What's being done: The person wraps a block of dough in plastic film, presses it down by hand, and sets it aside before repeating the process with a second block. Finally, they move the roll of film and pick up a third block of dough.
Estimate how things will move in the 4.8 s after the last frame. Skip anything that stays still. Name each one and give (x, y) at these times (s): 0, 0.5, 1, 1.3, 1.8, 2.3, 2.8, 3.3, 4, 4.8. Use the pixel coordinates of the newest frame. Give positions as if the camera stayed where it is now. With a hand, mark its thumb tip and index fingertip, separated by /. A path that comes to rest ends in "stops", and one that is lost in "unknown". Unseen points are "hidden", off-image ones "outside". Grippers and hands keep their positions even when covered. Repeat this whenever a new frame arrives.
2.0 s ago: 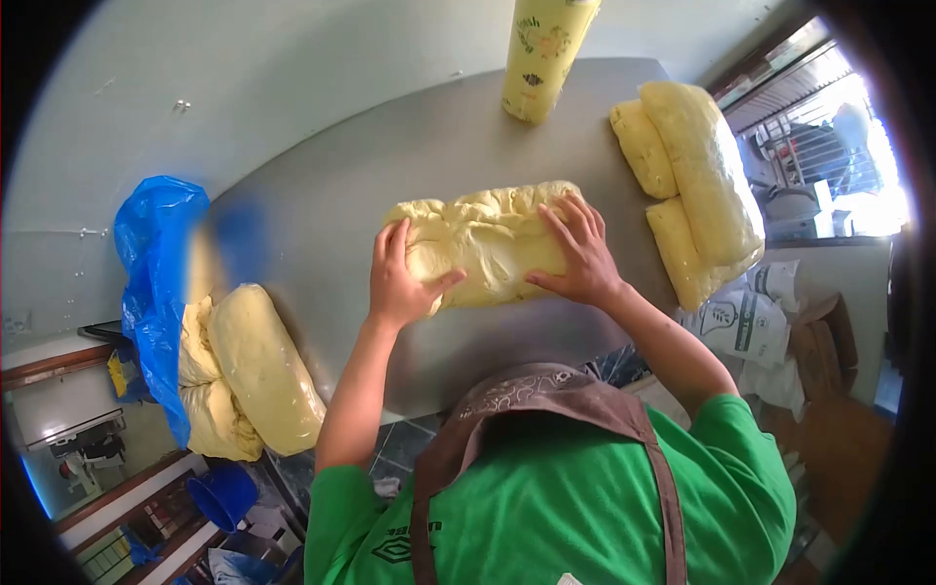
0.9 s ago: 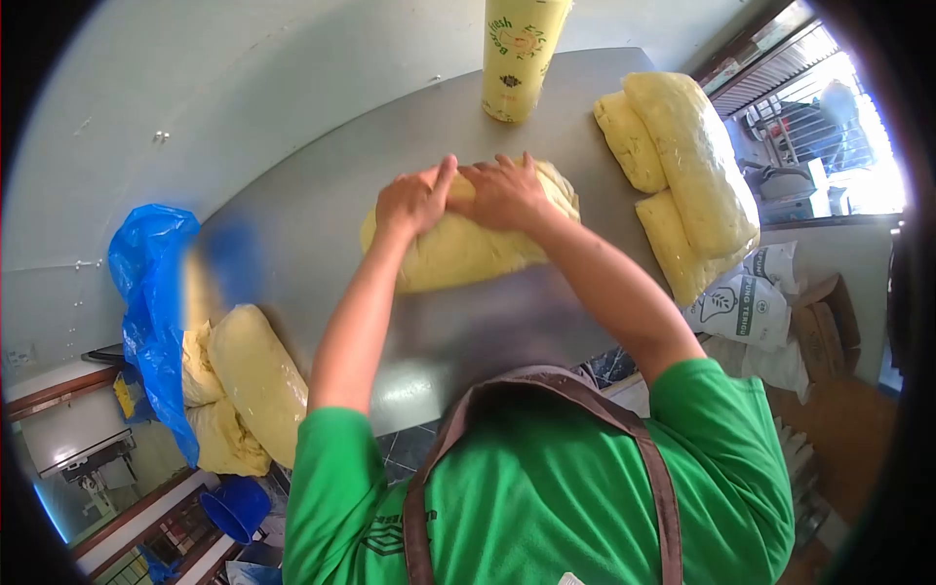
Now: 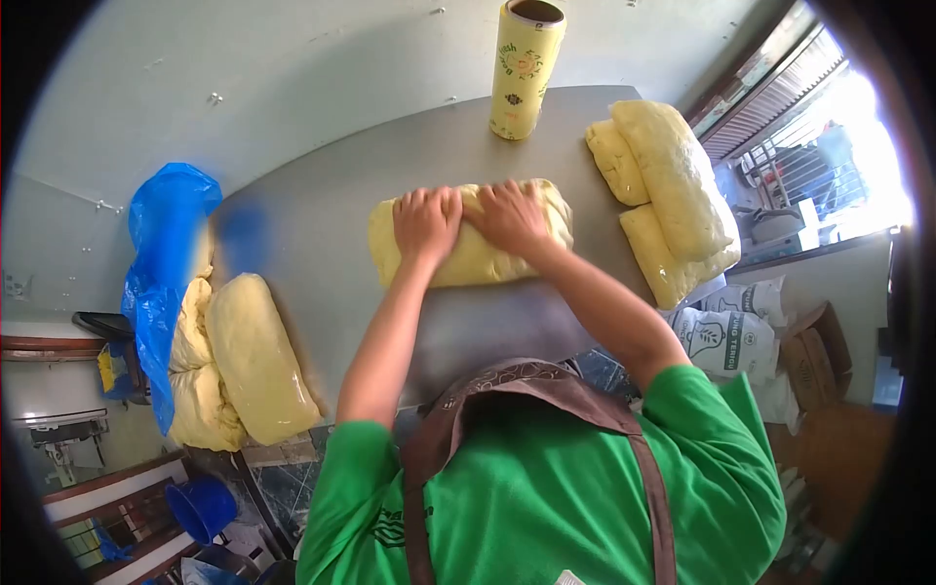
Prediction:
large yellow dough block: (471, 234) (486, 327) (469, 306) (430, 230) (441, 232) (437, 233) (430, 225) (431, 228) (434, 225) (438, 234)
left hand: (457, 195)/(446, 194) (349, 322)/(402, 322) (343, 277)/(373, 243) (307, 104)/(307, 106) (409, 123)/(417, 153) (415, 151)/(382, 141) (420, 195)/(383, 181) (370, 214)/(371, 209) (414, 164)/(392, 152) (408, 151)/(393, 143)
right hand: (465, 217)/(485, 195) (609, 275)/(561, 301) (594, 300)/(553, 285) (543, 313)/(545, 278) (417, 144)/(415, 133) (409, 166)/(407, 130) (420, 214)/(411, 174) (434, 237)/(433, 204) (413, 176)/(411, 147) (415, 161)/(412, 142)

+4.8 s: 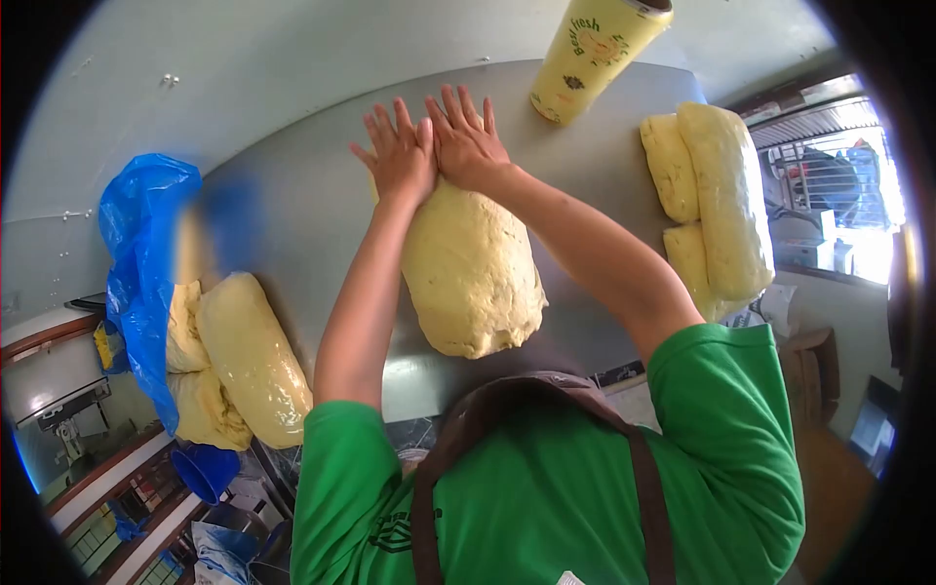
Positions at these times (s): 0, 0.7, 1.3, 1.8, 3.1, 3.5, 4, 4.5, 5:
left hand: (430, 135)/(408, 119) (451, 306)/(421, 272) (493, 280)/(487, 238) (493, 278)/(465, 231) (463, 272)/(421, 234) (390, 288)/(401, 254) (388, 294)/(395, 267) (375, 142)/(368, 131) (403, 119)/(385, 112)
right hand: (438, 149)/(435, 120) (522, 270)/(531, 285) (509, 333)/(540, 272) (514, 344)/(540, 284) (466, 287)/(459, 243) (517, 311)/(486, 266) (445, 312)/(441, 278) (426, 130)/(441, 103) (418, 140)/(420, 99)

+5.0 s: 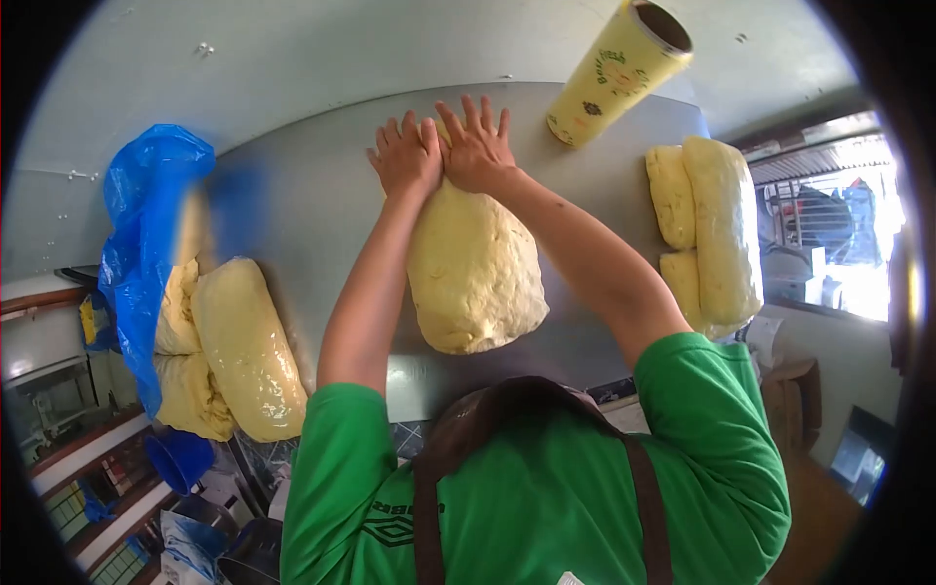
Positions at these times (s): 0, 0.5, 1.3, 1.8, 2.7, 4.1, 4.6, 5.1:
roll of plastic film: (619, 73) (619, 73) (619, 73) (619, 73) (676, 277) (496, 371) (496, 371) (507, 370)
left hand: (428, 123)/(409, 115) (475, 260)/(442, 220) (484, 325)/(427, 273) (475, 309)/(443, 273) (450, 291)/(447, 266) (403, 397)/(392, 377) (413, 404)/(402, 383) (420, 374)/(422, 372)
right hand: (439, 146)/(446, 107) (470, 258)/(478, 211) (522, 317)/(519, 331) (638, 105)/(695, 62) (725, 325)/(742, 324) (466, 411)/(465, 394) (458, 389)/(465, 383) (473, 391)/(455, 394)

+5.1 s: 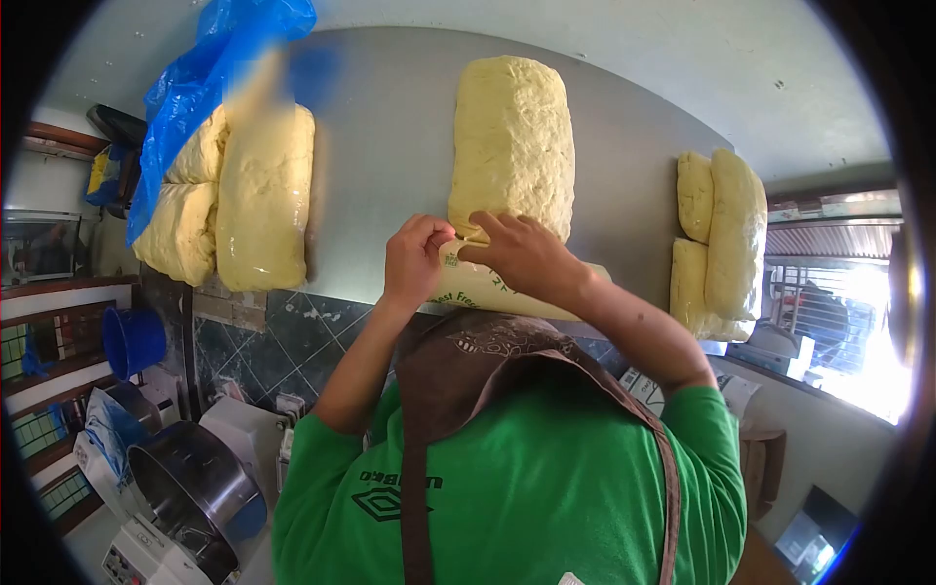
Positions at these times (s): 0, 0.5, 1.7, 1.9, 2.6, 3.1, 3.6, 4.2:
right hand: (493, 262)/(474, 260) (507, 271)/(493, 273) (504, 292)/(507, 255) (505, 289)/(509, 253) (500, 293)/(504, 256) (503, 287)/(508, 253) (505, 287)/(507, 256) (501, 280)/(504, 255)

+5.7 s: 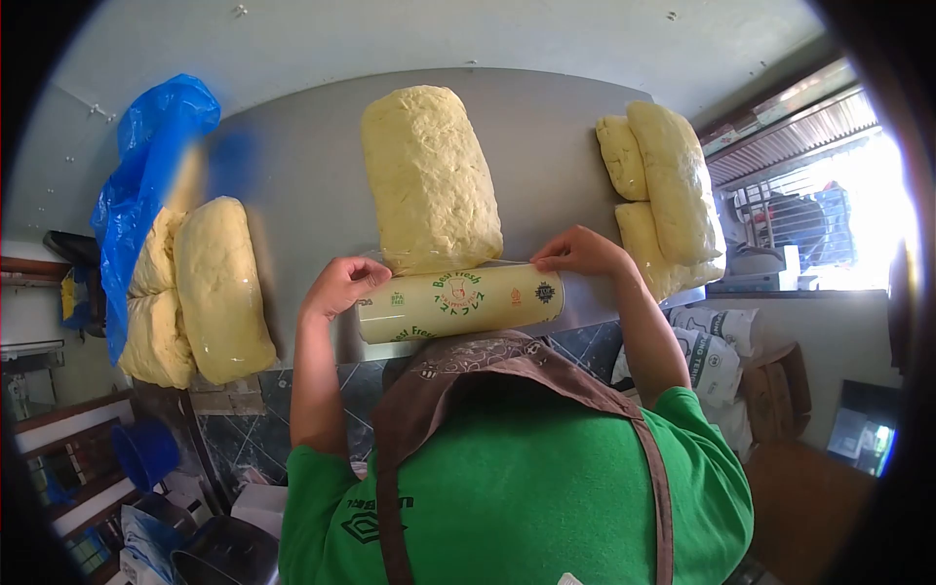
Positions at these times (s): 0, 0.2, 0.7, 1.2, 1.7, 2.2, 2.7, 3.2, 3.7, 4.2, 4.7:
roll of plastic film: (461, 303) (458, 304) (459, 305) (462, 314) (467, 231) (457, 301) stops
left hand: (387, 272)/(383, 278) (382, 269)/(384, 273) (376, 302)/(385, 305) (339, 351)/(350, 355) outside (385, 93)/(383, 81) (335, 235)/(348, 248) (364, 325)/(349, 274) (344, 146)/(348, 158) (332, 118)/(346, 143) (351, 132)/(346, 144)
right hand: (543, 268)/(536, 259) (535, 265)/(532, 258) (547, 280)/(540, 252) (596, 293)/(591, 294) outside (422, 99)/(411, 92) (533, 212)/(521, 223) (545, 220)/(541, 238) (492, 105)/(484, 113) (487, 101)/(483, 128) (476, 124)/(484, 131)

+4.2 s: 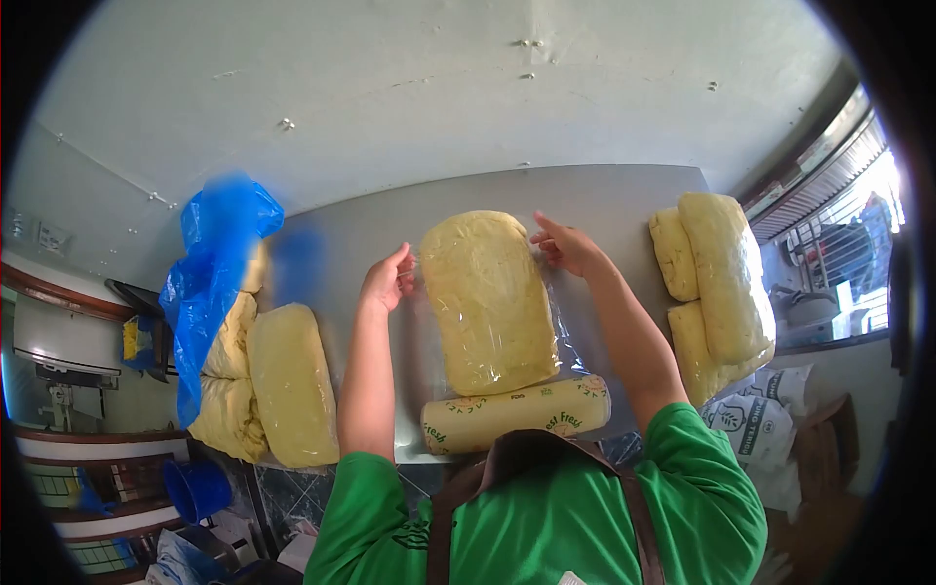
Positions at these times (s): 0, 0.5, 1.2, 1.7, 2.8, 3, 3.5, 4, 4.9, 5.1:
large yellow dough block: (488, 301) (488, 302) (490, 296) (490, 301) (491, 301) (490, 302) (492, 313) (488, 315) (473, 288) (473, 288)
left hand: (394, 239)/(409, 264) (413, 250)/(409, 260) (412, 240)/(430, 234) (439, 351)/(429, 340) (442, 350)/(444, 345) (443, 321)/(463, 334) (459, 322)/(488, 320) (391, 239)/(431, 269) (431, 348)/(434, 342) (434, 340)/(439, 335)
right hand: (542, 216)/(539, 243) (533, 236)/(541, 242) (525, 240)/(532, 225) (557, 336)/(562, 339) (551, 319)/(542, 331) (544, 306)/(523, 321) (536, 316)/(509, 323) (581, 231)/(540, 254) (552, 315)/(549, 311) (557, 310)/(551, 308)

